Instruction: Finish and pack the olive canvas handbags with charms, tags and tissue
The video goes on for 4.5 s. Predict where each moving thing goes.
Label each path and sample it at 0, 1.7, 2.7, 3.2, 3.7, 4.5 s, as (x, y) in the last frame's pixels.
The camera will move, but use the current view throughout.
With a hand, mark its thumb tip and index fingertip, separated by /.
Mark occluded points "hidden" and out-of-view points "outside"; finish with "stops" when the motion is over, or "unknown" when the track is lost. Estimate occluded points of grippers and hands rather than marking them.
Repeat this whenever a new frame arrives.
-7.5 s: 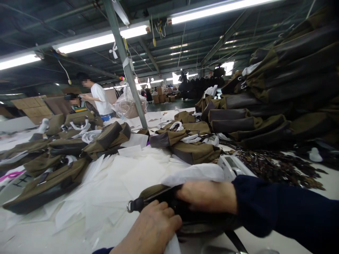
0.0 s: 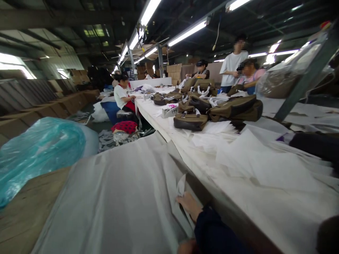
large grey stuffing paper sheet: (124, 198) (139, 210) (170, 208) (186, 208) (222, 197) (235, 196)
right hand: (176, 196)/(177, 197) (179, 211)/(178, 209) unknown

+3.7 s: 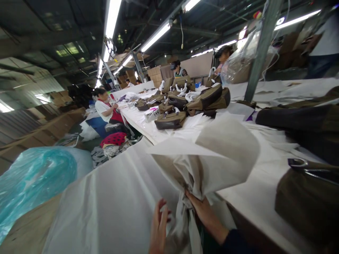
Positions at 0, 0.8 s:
large grey stuffing paper sheet: (195, 185) (205, 181)
left hand: (166, 208)/(163, 198) (166, 186)/(164, 185)
right hand: (186, 191)/(185, 184) (200, 183)/(200, 176)

